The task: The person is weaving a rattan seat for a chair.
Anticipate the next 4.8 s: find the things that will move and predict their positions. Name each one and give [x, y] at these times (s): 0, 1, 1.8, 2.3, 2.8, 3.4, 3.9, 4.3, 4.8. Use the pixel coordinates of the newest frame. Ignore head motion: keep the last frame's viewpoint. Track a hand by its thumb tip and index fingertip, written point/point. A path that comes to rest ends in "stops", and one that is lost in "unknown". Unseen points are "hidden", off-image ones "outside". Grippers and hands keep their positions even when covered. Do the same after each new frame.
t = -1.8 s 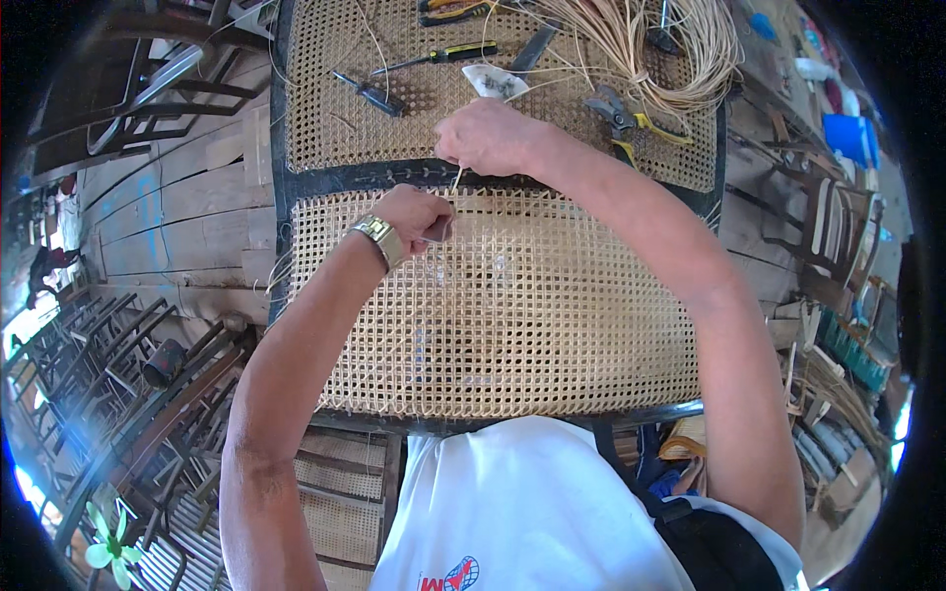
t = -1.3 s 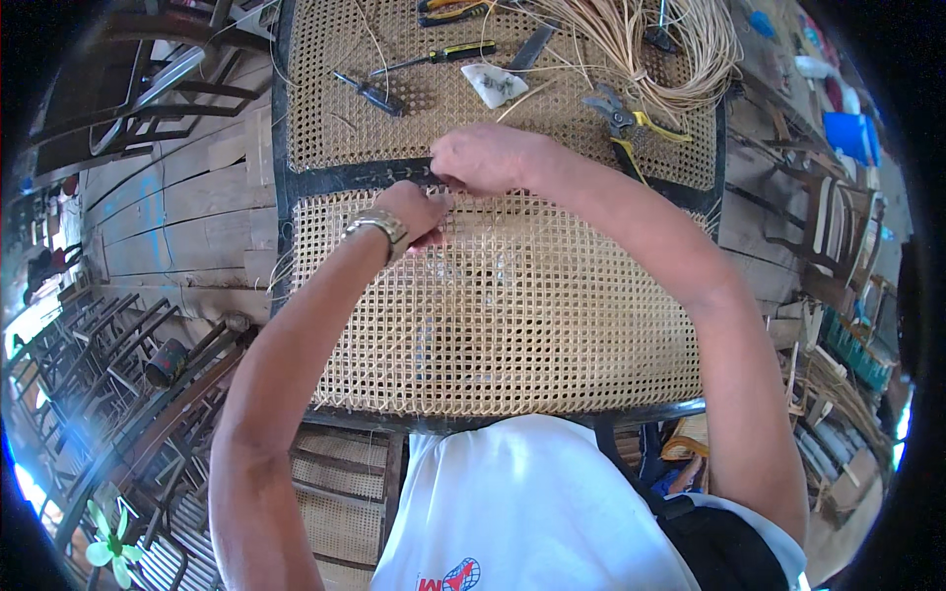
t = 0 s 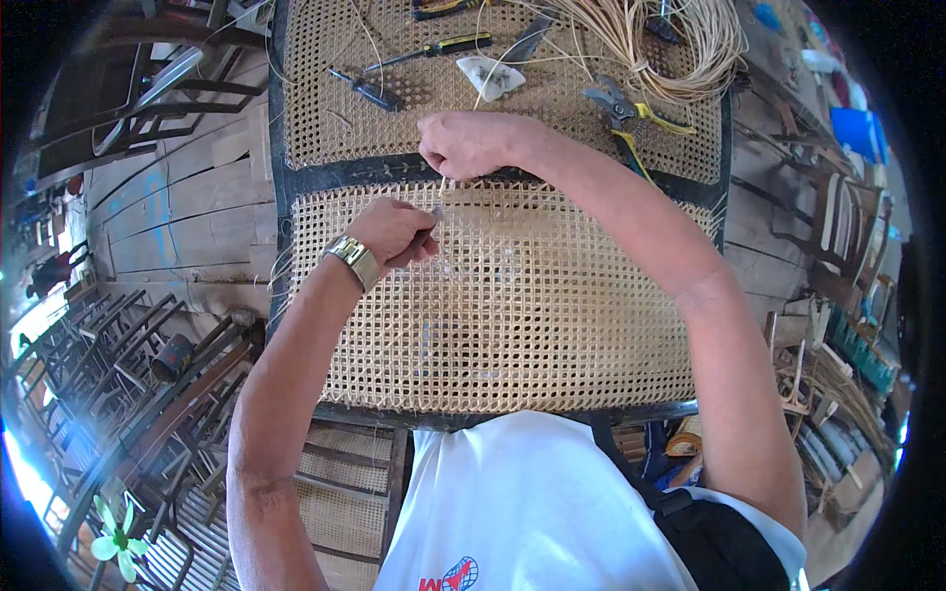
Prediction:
small metal knife: [432, 219] hidden [428, 236] [423, 227] [410, 247] [395, 273] [418, 234] [412, 230] [274, 316]
long rattan strand: [442, 188] [459, 175] [434, 202] [427, 209] [401, 227] [419, 213] [424, 204] [423, 206] [416, 222]
left hand: [433, 215]/[432, 230] [328, 284]/[311, 304] [424, 219]/[423, 236] [422, 213]/[417, 237] [348, 263]/[323, 281] [404, 232]/[404, 247] [422, 229]/[419, 247] [420, 217]/[406, 252] [293, 317]/[274, 335]
right hand: [451, 165]/[452, 168] [378, 241]/[380, 235] [441, 187]/[441, 182] [443, 203]/[433, 196] [440, 187]/[433, 181] [425, 198]/[432, 190] [429, 189]/[436, 183] [435, 211]/[431, 202] [442, 231]/[422, 204]

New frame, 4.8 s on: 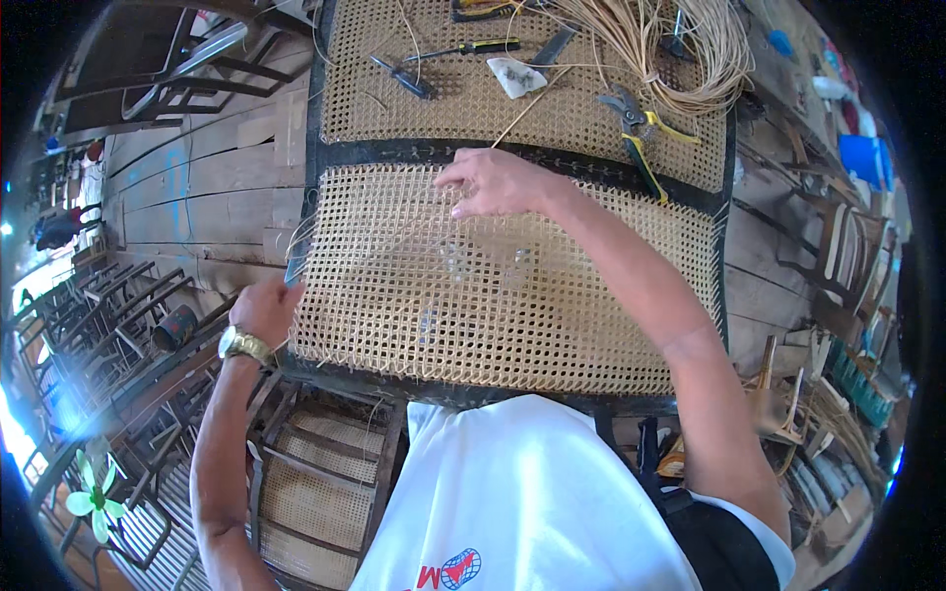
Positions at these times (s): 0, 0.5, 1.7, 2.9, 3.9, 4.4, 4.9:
small metal knife: [290, 276] [396, 207] [295, 327] [259, 358] [427, 257] [421, 236] [423, 259]
long rattan strand: [436, 204] [455, 195] [331, 306] [309, 308] [446, 209] stops
left hand: [309, 279]/[287, 296] [415, 218]/[389, 223] [307, 324]/[299, 336] [267, 345]/[275, 362] [425, 267]/[427, 258] [422, 230]/[421, 243] [426, 221]/[430, 235]
right hand: [460, 213]/[444, 187] [449, 236]/[447, 209] [337, 306]/[338, 296] [334, 298]/[338, 294] [437, 185]/[440, 182] [445, 176]/[447, 173] [440, 185]/[437, 186]

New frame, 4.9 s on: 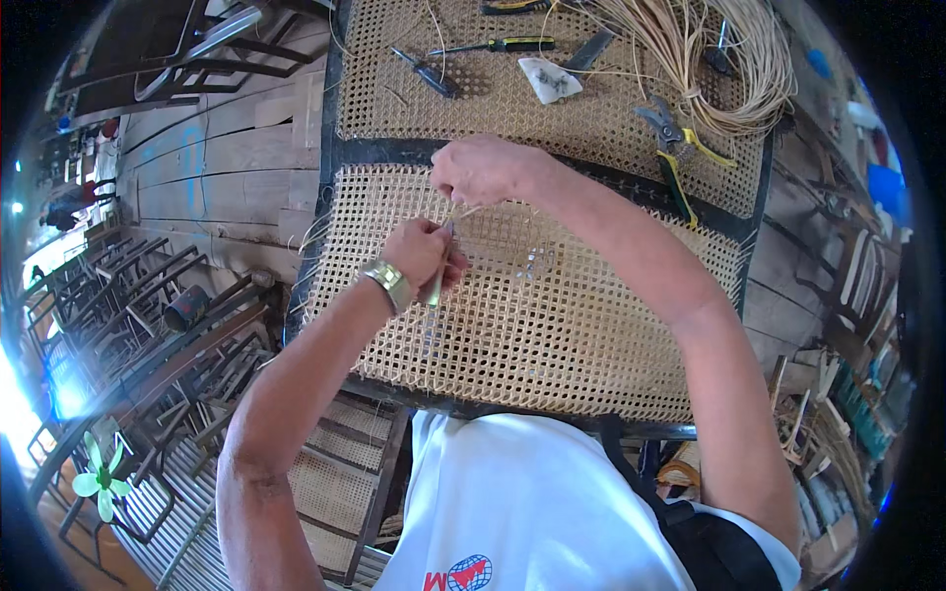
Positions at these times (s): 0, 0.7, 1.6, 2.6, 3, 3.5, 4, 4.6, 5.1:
small metal knife: [440, 266] [407, 257] [432, 243] [403, 282] [426, 249] [418, 235] [298, 250] [410, 247] [404, 240]
long rattan strand: [466, 213] [452, 214] [443, 220] [439, 223] [436, 221] [440, 211] [461, 209] [458, 213] [471, 197]
left hand: [446, 227]/[449, 241] [414, 247]/[411, 263] [434, 223]/[431, 252] [418, 249]/[416, 266] [431, 238]/[425, 256] [423, 236]/[403, 260] [328, 255]/[306, 274] [419, 256]/[404, 259] [418, 246]/[398, 259]
right hand: [462, 190]/[458, 190] [443, 202]/[448, 200] [456, 214]/[450, 206] [447, 205]/[453, 200] [436, 201]/[441, 192] [446, 218]/[439, 215] [515, 233]/[501, 240] [466, 205]/[470, 209] [496, 177]/[507, 181]

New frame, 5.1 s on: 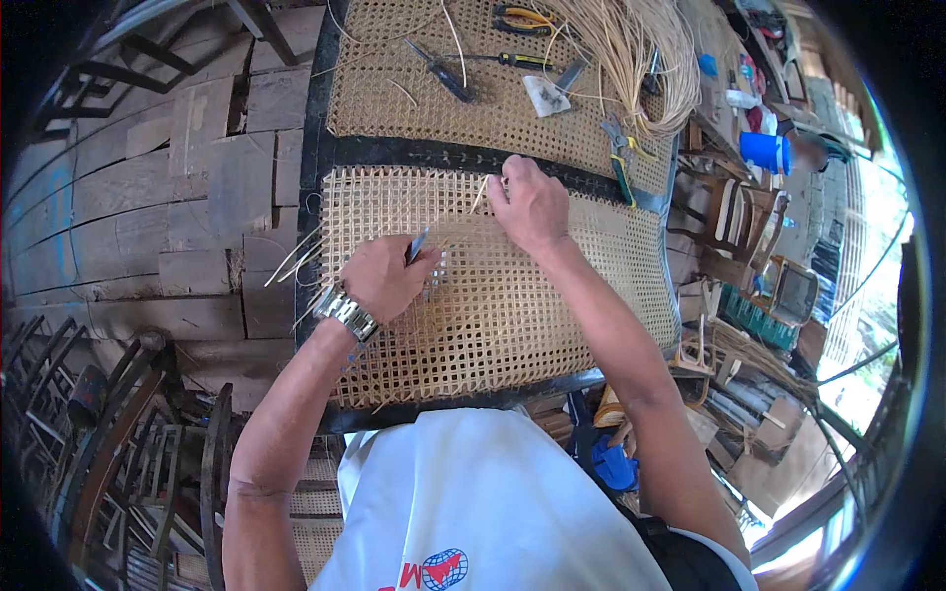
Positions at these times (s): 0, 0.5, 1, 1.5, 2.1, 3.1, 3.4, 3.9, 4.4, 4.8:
small metal knife: [414, 248] [415, 250] [370, 314] [287, 387] [291, 416] [397, 360] [380, 384] [369, 385] [357, 386] [405, 358]
long rattan strand: [477, 199] [481, 214] [432, 253] [413, 280] [414, 288] hidden hidden hidden hidden hidden
short rattan strand: hidden hidden hidden hidden hidden hidden hidden hidden [397, 254] [435, 162]
left hand: [436, 252]/[404, 270] [437, 256]/[403, 275] [387, 310]/[366, 324] [282, 381]/[281, 397] [308, 397]/[304, 390] [409, 370]/[391, 359] [395, 389]/[376, 379] [373, 406]/[365, 397] [385, 384]/[379, 368] [416, 361]/[423, 345]
right hand: [499, 179]/[507, 184] [469, 226]/[474, 205] [482, 211]/[481, 205] [460, 244]/[460, 227] [527, 181]/[508, 164] [518, 171]/[518, 165] [514, 165]/[514, 159] [582, 65]/[576, 59] [393, 237]/[411, 237] [462, 201]/[462, 195]

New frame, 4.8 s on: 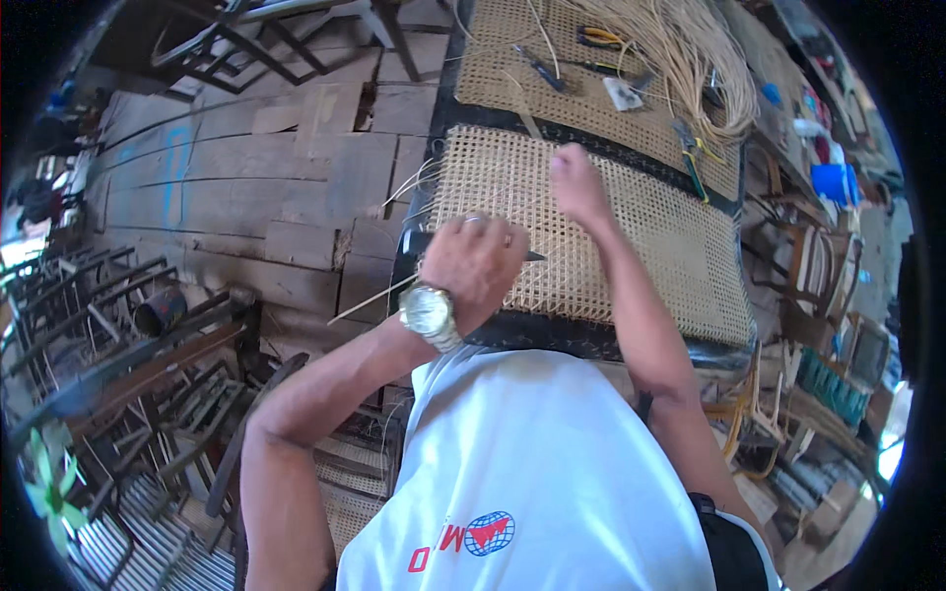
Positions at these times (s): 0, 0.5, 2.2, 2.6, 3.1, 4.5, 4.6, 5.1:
small metal knife: [495, 251] [642, 329] [641, 288] [482, 228] [542, 297] [673, 320] [703, 335] [759, 367]
short rattan strand: [535, 133] [779, 324] [673, 358] [632, 259] [636, 221] [689, 345] [711, 357] [758, 388]
left hand: [504, 257]/[512, 240] [665, 351]/[678, 342] [679, 286]/[674, 289] [500, 184]/[497, 185] [549, 254]/[545, 259] [695, 299]/[693, 300] [721, 315]/[720, 316] [768, 353]/[765, 355]
right hand: [556, 165]/[556, 163] [756, 349]/[758, 339] [672, 412]/[667, 411] [711, 331]/[710, 333] [698, 202]/[693, 197] [582, 459]/[574, 463] [594, 455]/[585, 459] [681, 440]/[677, 441]

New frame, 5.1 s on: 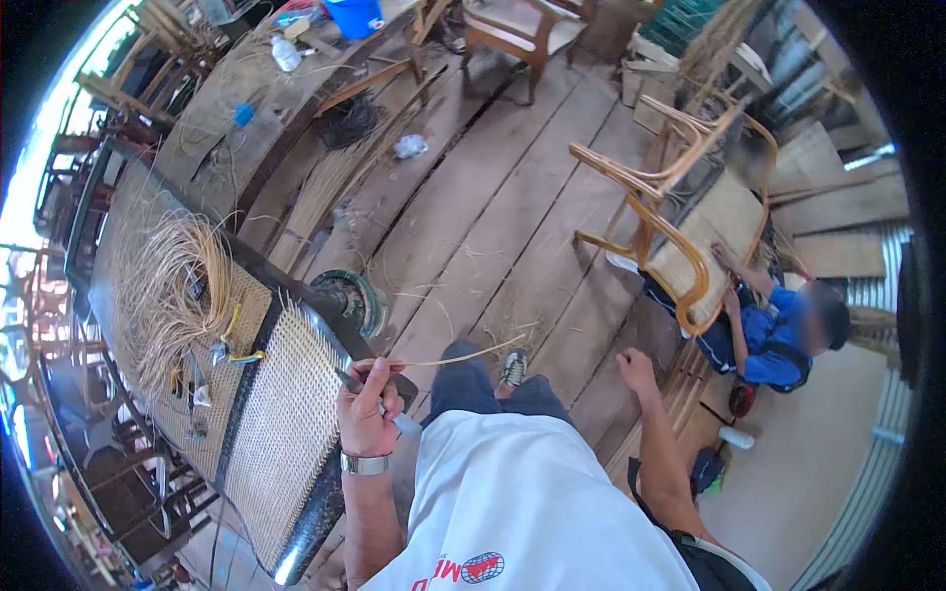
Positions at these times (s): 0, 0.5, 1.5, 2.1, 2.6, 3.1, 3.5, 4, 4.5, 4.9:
small metal knife: [375, 402] [328, 294] [410, 307] [506, 251] [417, 242] [329, 238] [365, 240] [352, 226] [338, 210] hidden
short rattan strand: [461, 356] [385, 238] [393, 259] [457, 234] [389, 228] [321, 225] [270, 224] [313, 199] [284, 218] [286, 192]
small blue cloth: [244, 114] [244, 114] [244, 114] [242, 124] [267, 131] [284, 181] [319, 217] [274, 213] [278, 193] [312, 174]
left hand: [375, 363]/[378, 368] [327, 267]/[330, 274] [384, 298]/[398, 301] [483, 237]/[488, 238] [275, 173]/[282, 180] [308, 218]/[317, 220] [360, 242]/[357, 245] [340, 187]/[351, 191] [325, 200]/[337, 198] [314, 179]/[329, 179]
right hand: [616, 357]/[619, 358] [514, 301]/[516, 289] [264, 121]/[253, 106] [247, 125]/[240, 122] [267, 114]/[268, 147] [276, 165]/[289, 191] [324, 210]/[318, 229] [278, 199]/[272, 210] [264, 195]/[270, 199] [303, 182]/[313, 193]

